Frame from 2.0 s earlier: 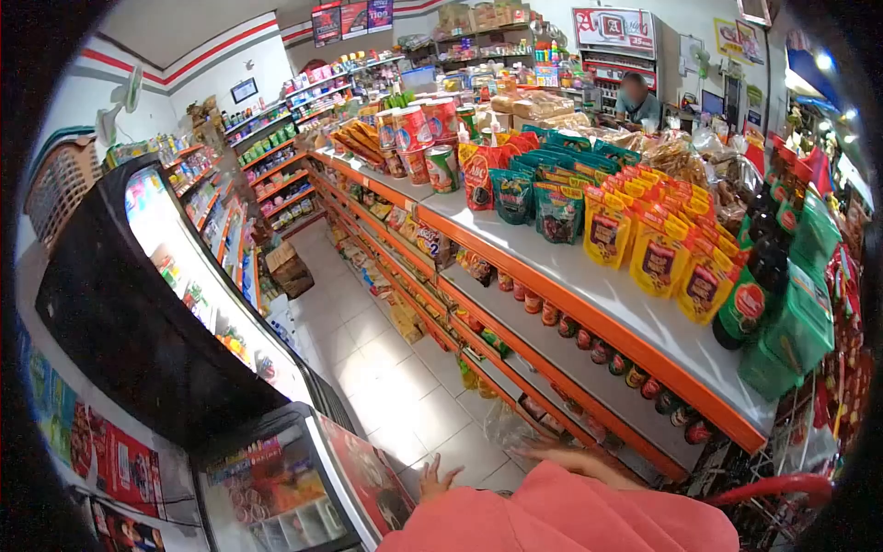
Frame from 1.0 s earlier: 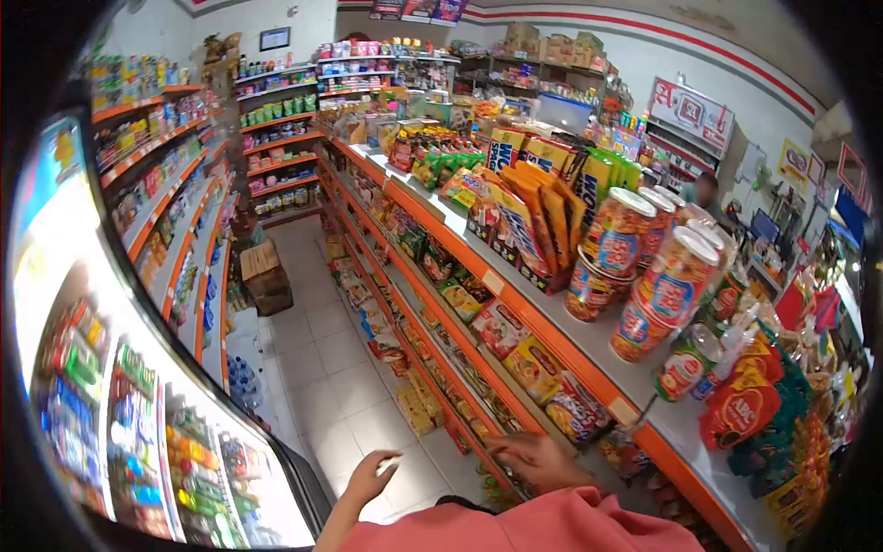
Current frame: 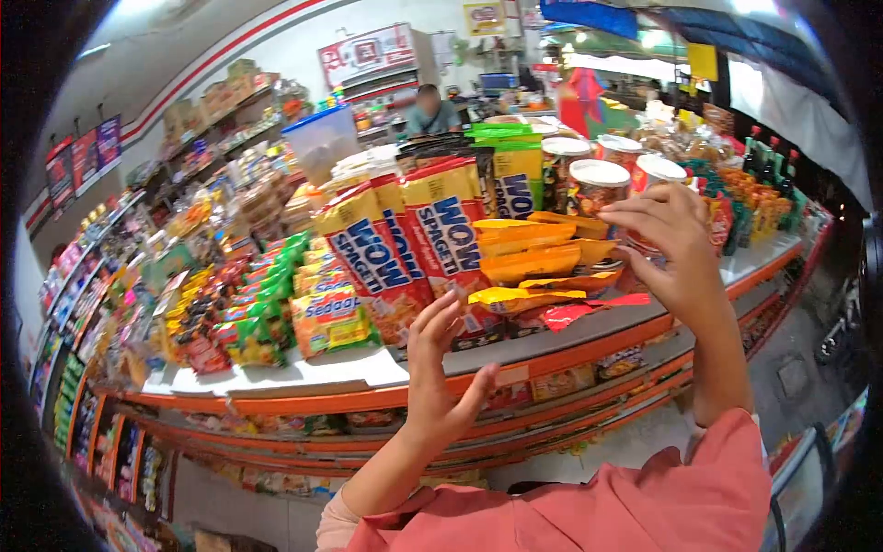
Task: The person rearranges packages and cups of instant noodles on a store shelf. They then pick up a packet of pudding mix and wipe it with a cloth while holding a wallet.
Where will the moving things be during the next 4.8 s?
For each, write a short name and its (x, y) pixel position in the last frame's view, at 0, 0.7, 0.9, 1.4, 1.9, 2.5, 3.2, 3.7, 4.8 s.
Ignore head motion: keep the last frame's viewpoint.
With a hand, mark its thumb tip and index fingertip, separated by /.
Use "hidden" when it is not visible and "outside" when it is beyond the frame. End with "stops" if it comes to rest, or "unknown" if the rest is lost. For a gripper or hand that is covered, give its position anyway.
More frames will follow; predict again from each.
bunch of red and orange WOW Spageti packets: (545, 273) (543, 284) (540, 279) (545, 267) (547, 230) (545, 232) (532, 241) (534, 234) (532, 228)
single orange WOW Spageti packet: (568, 225) (523, 182) (522, 181) (522, 181) hidden hidden hidden hidden hidden
left hand: (492, 362)/(457, 305) (559, 316)/(484, 246) (553, 325)/(499, 238) (558, 310)/(516, 236) (551, 241)/(511, 192) (549, 251)/(488, 187) (517, 232)/(454, 169) (532, 234)/(478, 166) (536, 238)/(486, 178)
right hand: (631, 244)/(617, 213) (537, 154)/(535, 145) (526, 149)/(527, 136) (555, 228)/(544, 211) (551, 181)/(528, 173) (551, 231)/(537, 142) (513, 214)/(489, 133) (577, 180)/(571, 146) (527, 129)/(521, 124)

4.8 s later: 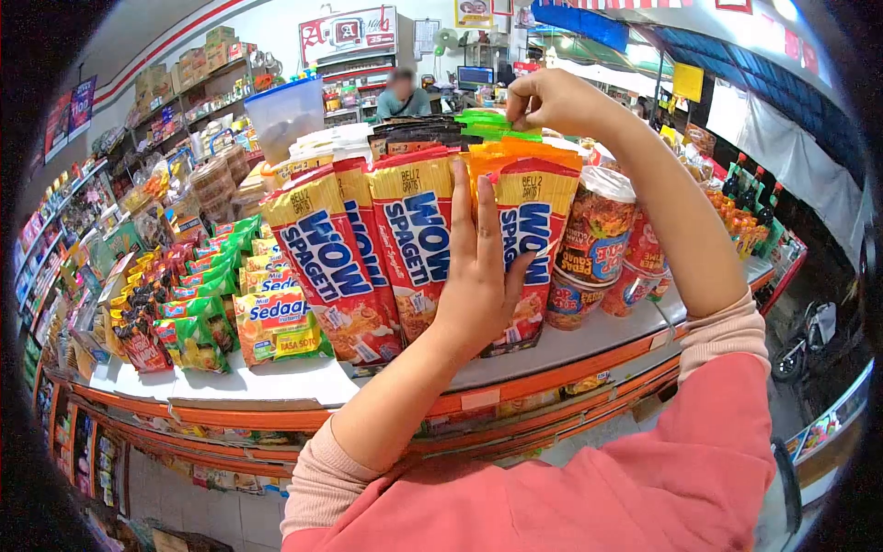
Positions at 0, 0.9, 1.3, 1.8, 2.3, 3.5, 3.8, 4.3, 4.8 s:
bunch of red and orange WOW Spageti packets: (528, 241) (527, 231) (496, 223) (495, 236) (509, 255) (501, 246) stops
left hand: (527, 252)/(482, 176) (522, 257)/(487, 182) (526, 247)/(490, 175) (526, 255)/(489, 190) (552, 239)/(579, 189) (523, 264)/(499, 197) (485, 341)/(421, 303) (588, 494)/(606, 492) (657, 479)/(661, 482)
right hand: (525, 123)/(519, 117) (529, 327)/(558, 278) (521, 304)/(562, 265) (521, 328)/(563, 284) (533, 358)/(560, 315) (541, 361)/(560, 314) (543, 394)/(546, 365) (574, 485)/(573, 474) (629, 468)/(629, 464)

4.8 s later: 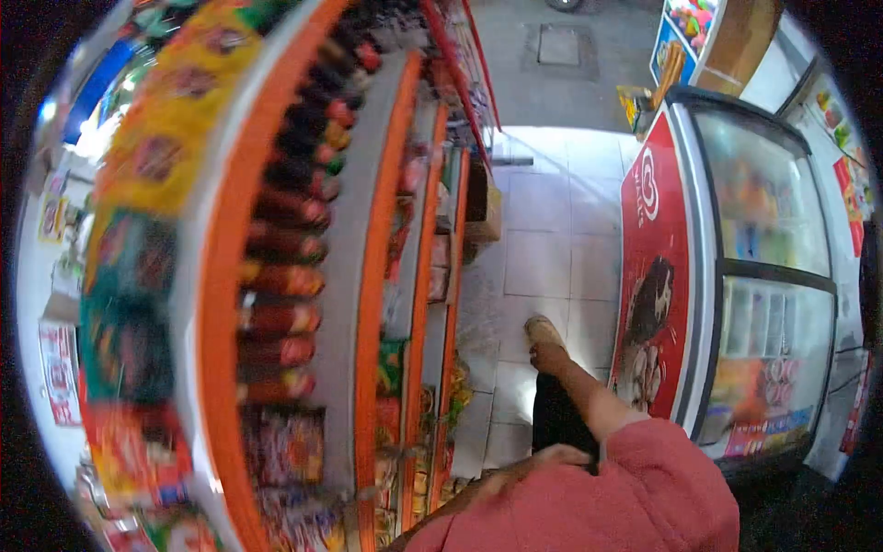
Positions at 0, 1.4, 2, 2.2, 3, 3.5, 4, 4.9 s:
folded grey cloth: hidden (544, 313) (543, 345) (502, 441) hidden hidden hidden outside
left hand: (542, 464)/(554, 453) (525, 412)/(534, 407) outside outside outside outside unknown
right hand: (534, 350)/(530, 342) (541, 312)/(548, 312) (544, 373)/(539, 349) (497, 453)/(489, 427) outside outside outside outside

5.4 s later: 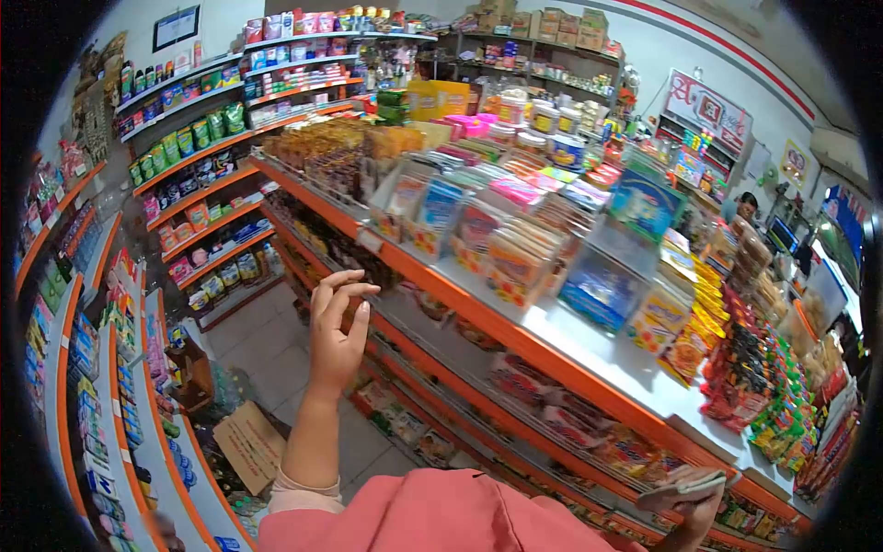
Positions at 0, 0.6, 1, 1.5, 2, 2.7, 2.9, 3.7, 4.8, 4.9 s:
folded grey cloth: (680, 491) (531, 371) (374, 253) (293, 205) (282, 215) (269, 237) (288, 274) (328, 310) (343, 334) (339, 329)
brown chocolate pudding mix pouch: hidden (369, 163) (350, 165) (318, 192) (273, 232) (289, 248) (294, 250) (313, 257) (361, 286) (354, 293)
left hand: (364, 302)/(372, 293) (368, 174)/(356, 136) (345, 170)/(350, 156) (303, 200)/(318, 182) (266, 224)/(283, 225) (275, 245)/(294, 250) (285, 233)/(313, 241) (299, 235)/(325, 230) (330, 294)/(338, 278) (327, 306)/(350, 303)
right hand: (675, 505)/(682, 477) (519, 382)/(534, 363) (377, 247)/(377, 254) (286, 216)/(311, 187) (278, 216)/(297, 201) (267, 252)/(265, 235) (283, 291)/(276, 269) (320, 331)/(329, 307) (343, 329)/(357, 322) (338, 328)/(357, 318)

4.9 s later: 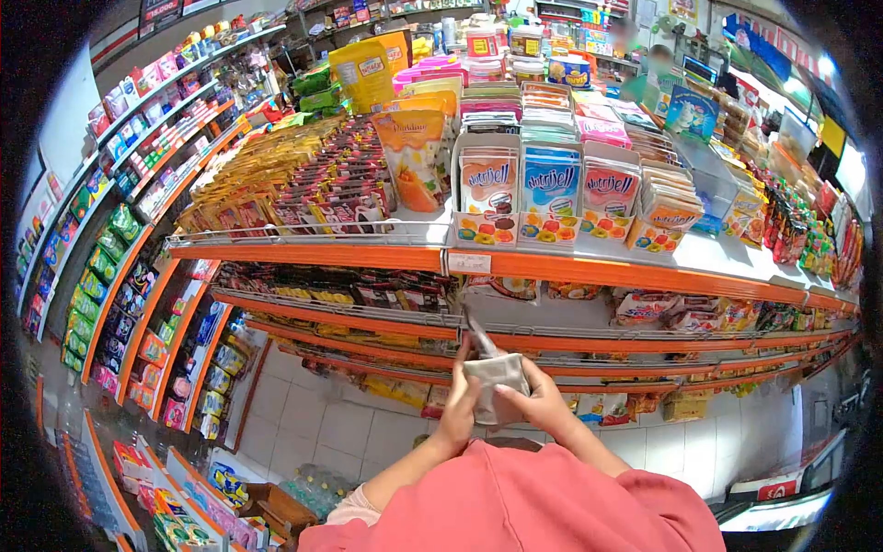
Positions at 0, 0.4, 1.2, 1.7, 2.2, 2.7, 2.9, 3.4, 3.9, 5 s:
folded grey cloth: (497, 386) (502, 393) (424, 341) (403, 365) (451, 367) (503, 375) (545, 391) (578, 397) (567, 386) (541, 383)
brown chocolate pudding mix pouch: (479, 335) (442, 358) (428, 361) (377, 340) (394, 347) (448, 339) (390, 236) (410, 161) (408, 177) (410, 173)
orange mango pudding mix pouch: (413, 160) (413, 160) (413, 160) (413, 160) (413, 160) (413, 160) (413, 160) (413, 160) (413, 160) (287, 48)
left hand: (467, 374)/(473, 348) (429, 358)/(456, 337) (389, 346)/(440, 339) (339, 340)/(378, 316) (406, 352)/(396, 331) (453, 350)/(455, 323) (397, 250)/(390, 224) (419, 166)/(414, 135) (399, 159)/(386, 122) (259, 26)/(255, 23)
right hand: (501, 387)/(500, 359) (510, 395)/(501, 367) (444, 374)/(425, 335) (401, 407)/(404, 353) (440, 381)/(460, 353) (491, 382)/(500, 369) (537, 400)/(550, 383) (569, 406)/(581, 389) (558, 392)/(571, 381) (534, 389)/(550, 376)

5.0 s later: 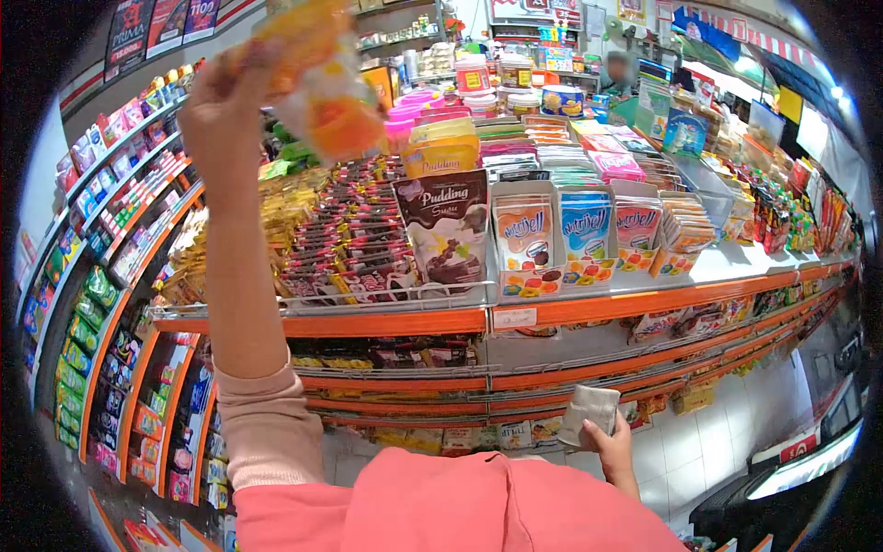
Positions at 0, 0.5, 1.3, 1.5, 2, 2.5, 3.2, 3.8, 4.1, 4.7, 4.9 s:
folded grey cloth: (589, 415) (464, 399) (511, 436) (523, 417) (526, 419) (507, 389) (398, 436) (398, 421) (410, 378) (378, 435) (376, 483)
orange mango pudding mix pouch: (320, 80) (464, 444) (455, 421) (443, 417) (457, 413) (414, 409) (409, 423) (385, 435) (390, 435) (390, 432) (381, 430)
left hand: (272, 50)/(262, 46) (419, 393)/(428, 379) (408, 428)/(420, 387) (379, 424)/(386, 384) (418, 405)/(435, 387) (398, 406)/(412, 395) (355, 432)/(405, 410) (360, 459)/(380, 434) (357, 462)/(381, 433) (360, 459)/(380, 434) (352, 451)/(375, 428)
right hand: (585, 423)/(594, 407) (487, 425)/(462, 388) (518, 433)/(512, 403) (531, 413)/(521, 395) (527, 419)/(518, 394) (507, 401)/(516, 377) (427, 457)/(391, 438) (410, 433)/(404, 406) (414, 398)/(415, 372) (405, 450)/(382, 431) (407, 492)/(378, 476)

